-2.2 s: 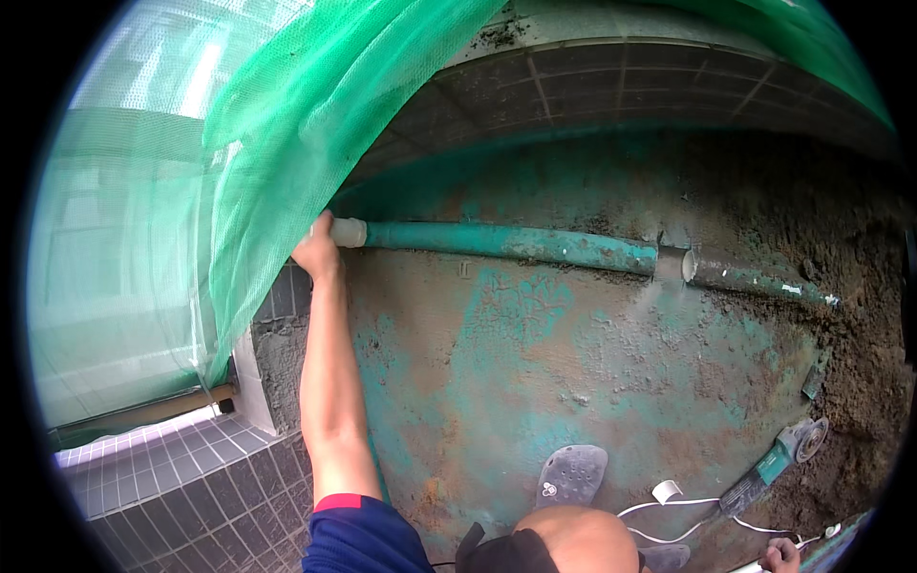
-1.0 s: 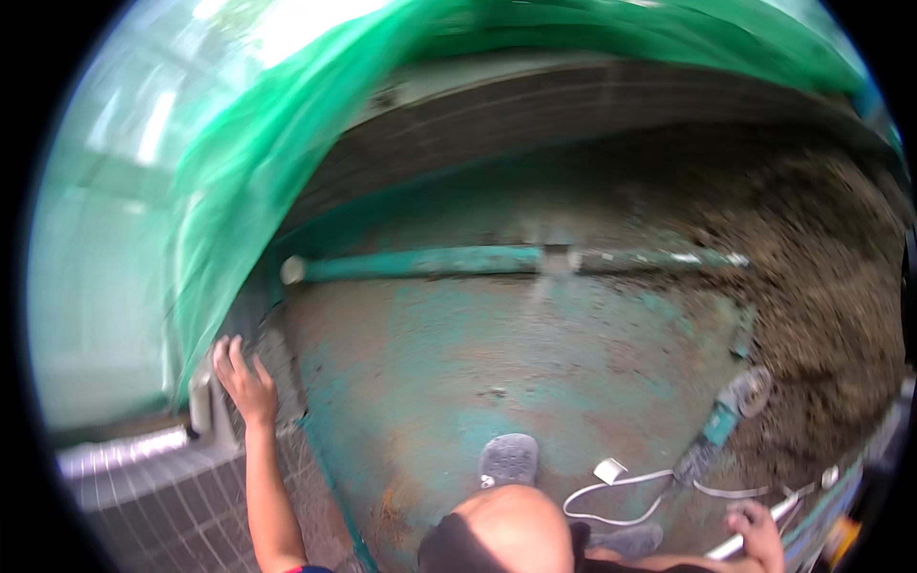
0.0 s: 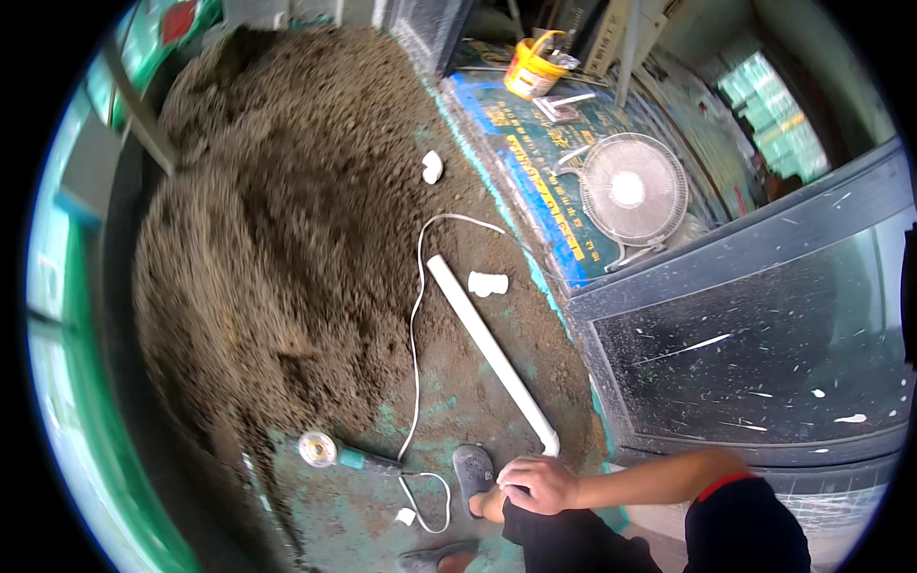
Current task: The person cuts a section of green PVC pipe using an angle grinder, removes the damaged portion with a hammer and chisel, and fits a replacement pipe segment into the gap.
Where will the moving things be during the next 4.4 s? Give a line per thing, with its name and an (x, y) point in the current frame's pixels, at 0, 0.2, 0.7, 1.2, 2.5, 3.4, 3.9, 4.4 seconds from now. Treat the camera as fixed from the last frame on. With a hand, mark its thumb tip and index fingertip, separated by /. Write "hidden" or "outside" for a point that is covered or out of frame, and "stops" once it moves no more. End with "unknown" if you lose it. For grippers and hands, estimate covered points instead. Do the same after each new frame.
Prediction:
dirty grey rag: hidden hidden hidden hidden hidden (631, 78) (635, 86) (676, 123)
left hand: outside outside (590, 441)/(524, 412) (561, 182)/(524, 185) (538, 29)/(514, 32) (544, 37)/(524, 37) (623, 54)/(613, 53) (661, 75)/(654, 74)
right hand: (509, 494)/(508, 488) (524, 513)/(522, 504) (600, 511)/(587, 501) (614, 260)/(608, 289) (595, 76)/(601, 94) (642, 79)/(643, 85) (647, 95)/(648, 100) (686, 128)/(682, 128)

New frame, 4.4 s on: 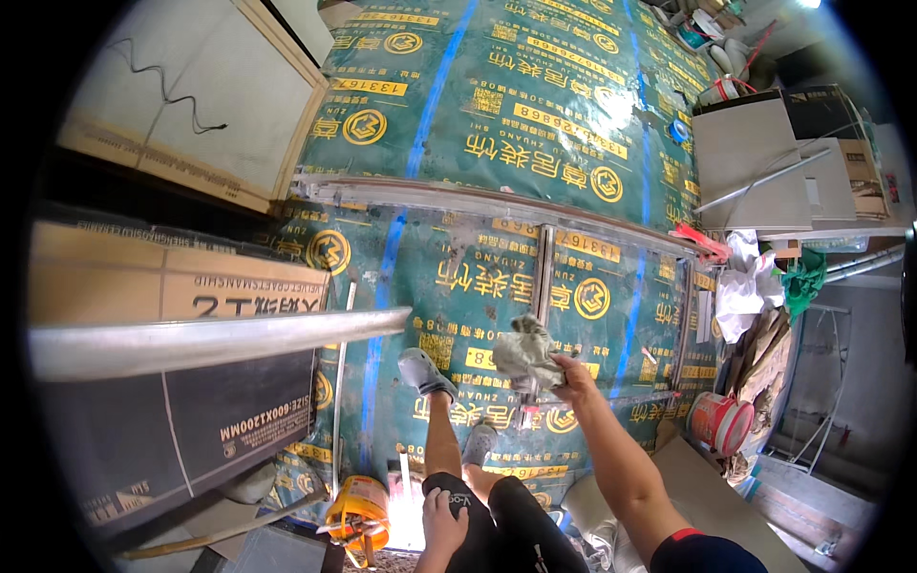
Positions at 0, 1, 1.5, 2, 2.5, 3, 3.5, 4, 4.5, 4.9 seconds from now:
dirty grey rag: (527, 358) (505, 210) (387, 138) (499, 220) (465, 211) (613, 231) (363, 178) (503, 198) (407, 186) (400, 188)
left hand: (465, 508)/(448, 492) (477, 377)/(455, 373) (505, 389)/(483, 386) (501, 391)/(480, 391) (483, 371)/(469, 372) (471, 363)/(462, 369) (474, 384)/(457, 377) (486, 407)/(473, 404) (497, 364)/(481, 364) (495, 352)/(480, 355)
right hand: (550, 353)/(542, 354) (488, 209)/(493, 196) (391, 114)/(392, 112) (481, 198)/(486, 198) (452, 214)/(454, 201) (594, 213)/(595, 215) (353, 196)/(352, 182) (496, 209)/(480, 205) (400, 191)/(377, 188) (296, 184)/(274, 172)

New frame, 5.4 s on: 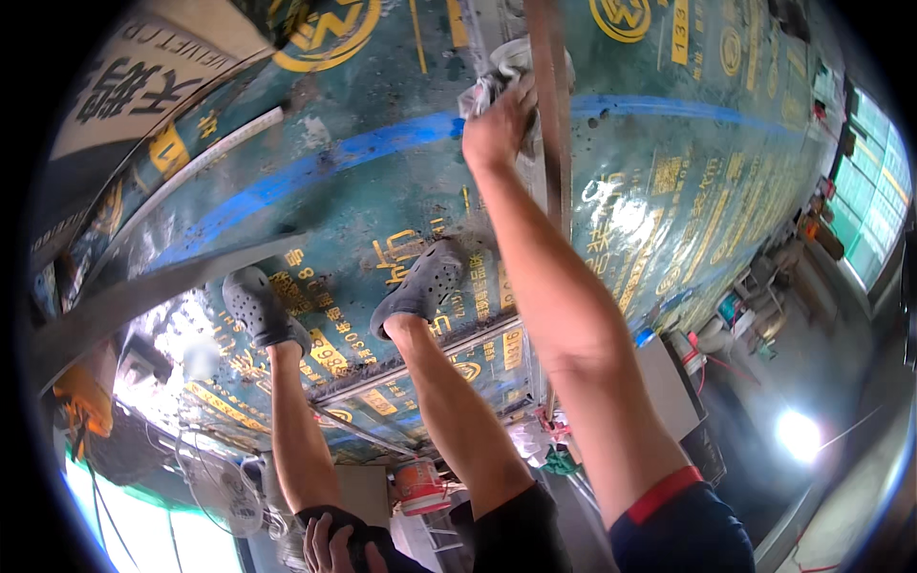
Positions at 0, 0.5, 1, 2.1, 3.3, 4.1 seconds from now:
dirty grey rag: (509, 79) (503, 388) (445, 291) (107, 423) hidden hidden
notched trowel with wooden handle: hidden hidden hidden (60, 391) hidden (102, 399)
left hand: (369, 543)/(349, 526) (330, 548)/(310, 529) (348, 536)/(330, 526) (259, 533)/(256, 519) (188, 514)/(192, 506) (196, 527)/(196, 520)
right hand: (470, 104)/(527, 79) (488, 397)/(500, 382) (475, 355)/(493, 320) (74, 418)/(66, 387) unknown

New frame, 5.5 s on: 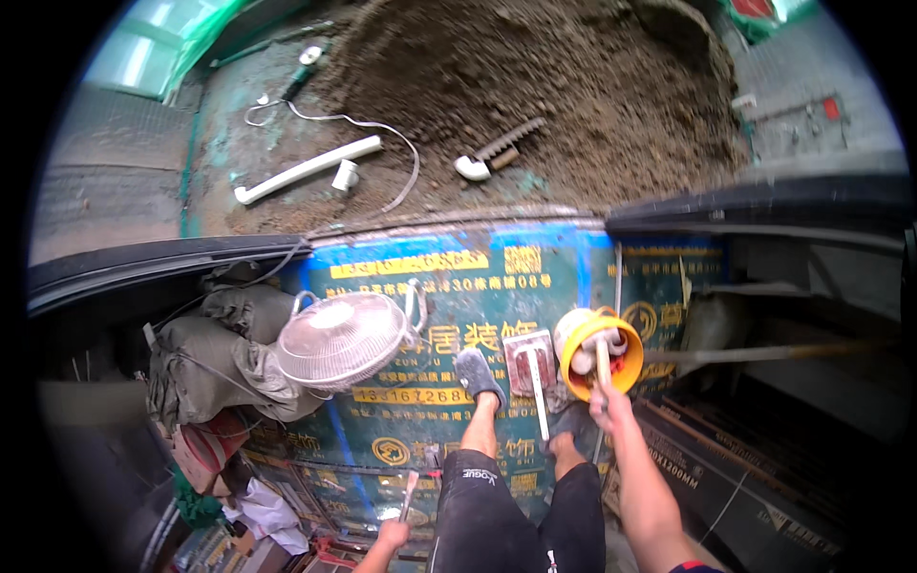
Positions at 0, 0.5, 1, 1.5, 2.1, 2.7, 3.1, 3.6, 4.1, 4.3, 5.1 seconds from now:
hammer with wooden handle: (603, 358) (683, 433) (621, 142) outside (460, 47) (286, 17) (271, 11) (241, 58) (197, 102) (189, 116) (258, 95)
steel chisel: (408, 499) (398, 476) (298, 351) (361, 295) (237, 228) (199, 183) (163, 178) (150, 135) (156, 86) (159, 83) (228, 69)
left hand: (410, 525)/(406, 530) (408, 501)/(411, 508) (333, 369)/(342, 380) (379, 327)/(382, 339) (255, 229)/(259, 232) (205, 186)/(207, 188) (171, 169)/(174, 169) (144, 147)/(145, 147) (147, 99)/(147, 100) (147, 95)/(148, 97) (219, 72)/(215, 78)
right hand: (602, 379)/(599, 385) (655, 496)/(659, 484) (634, 177)/(638, 174) outside (457, 57)/(474, 56) (273, 24)/(278, 22) (252, 19)/(261, 14) (211, 68)/(218, 68) (174, 98)/(180, 102) (169, 107)/(173, 114) (247, 83)/(250, 86)

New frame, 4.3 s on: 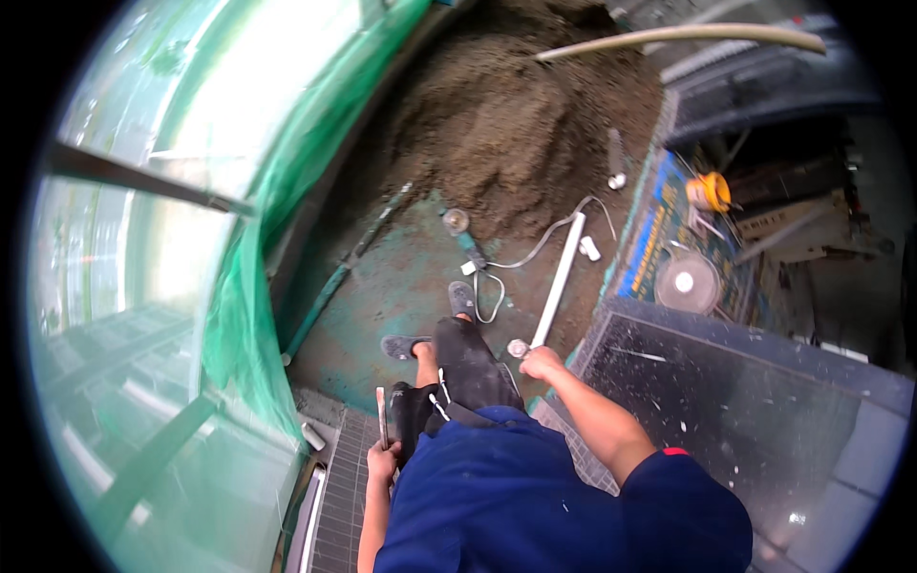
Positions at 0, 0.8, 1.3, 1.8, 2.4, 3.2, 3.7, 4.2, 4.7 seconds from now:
hammer with wooden handle: (521, 352) (452, 294) (427, 273) (416, 276) (340, 358) (308, 362) (375, 314) (394, 290) (406, 288)
steel chisel: (383, 421) (368, 327) (359, 294) (350, 316) (346, 386) (345, 384) (350, 353) (390, 302) (445, 254)
left hand: (399, 443)/(399, 443) (372, 339)/(374, 348) (362, 298)/(367, 302) (354, 317)/(359, 319) (350, 382)/(354, 380) (351, 383)/(356, 381) (359, 356)/(361, 358) (391, 308)/(388, 307) (332, 293)/(321, 279)
right hand: (522, 370)/(529, 367) (459, 295)/(460, 294) (425, 277)/(423, 268) (416, 280)/(415, 272) (347, 351)/(342, 344) (317, 360)/(314, 352) (380, 311)/(376, 303) (394, 301)/(386, 293) (452, 265)/(454, 262)

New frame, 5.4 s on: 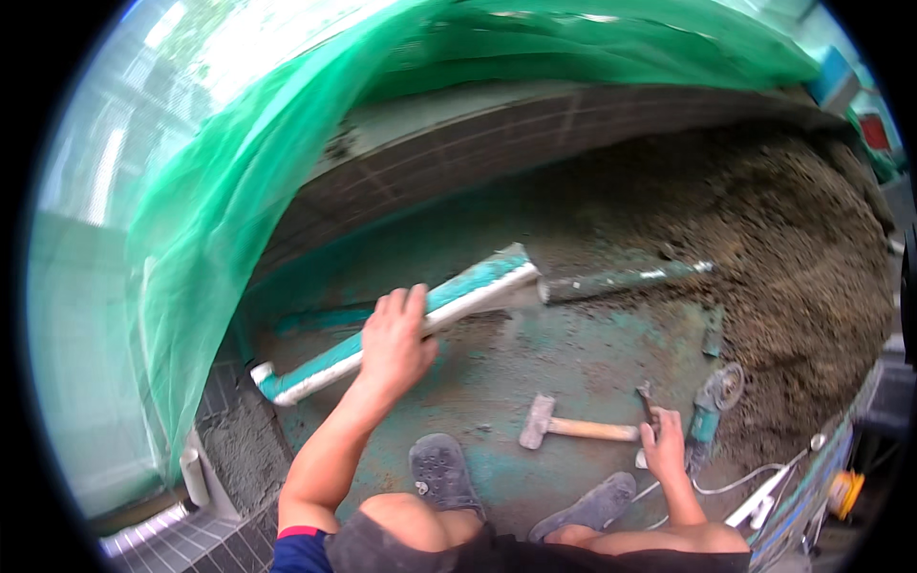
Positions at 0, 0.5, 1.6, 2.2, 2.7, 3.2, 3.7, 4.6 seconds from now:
hammer with wooden handle: (567, 427) (567, 427) hidden (589, 427) (581, 426) stops
steel chisel: (651, 418) (641, 422) (648, 427) (648, 427) (648, 427) (650, 425) (569, 444) (538, 372)
green and white pipe section with elbow: (401, 329) (433, 346) (489, 399) (770, 327) (746, 355) (739, 362) stops
left hand: (423, 336)/(420, 289) (437, 386)/(450, 348) (546, 430)/(585, 404) (551, 448)/(565, 432) (545, 434)/(546, 420) (561, 442)/(563, 430) (579, 447)/(579, 446) (550, 386)/(537, 388)
right hand: (646, 430)/(653, 414) (631, 432)/(643, 415) (596, 461)/(617, 417) (731, 437)/(745, 431) (726, 447)/(745, 442) (649, 438)/(658, 431) (586, 467)/(591, 453) (602, 449)/(607, 429)

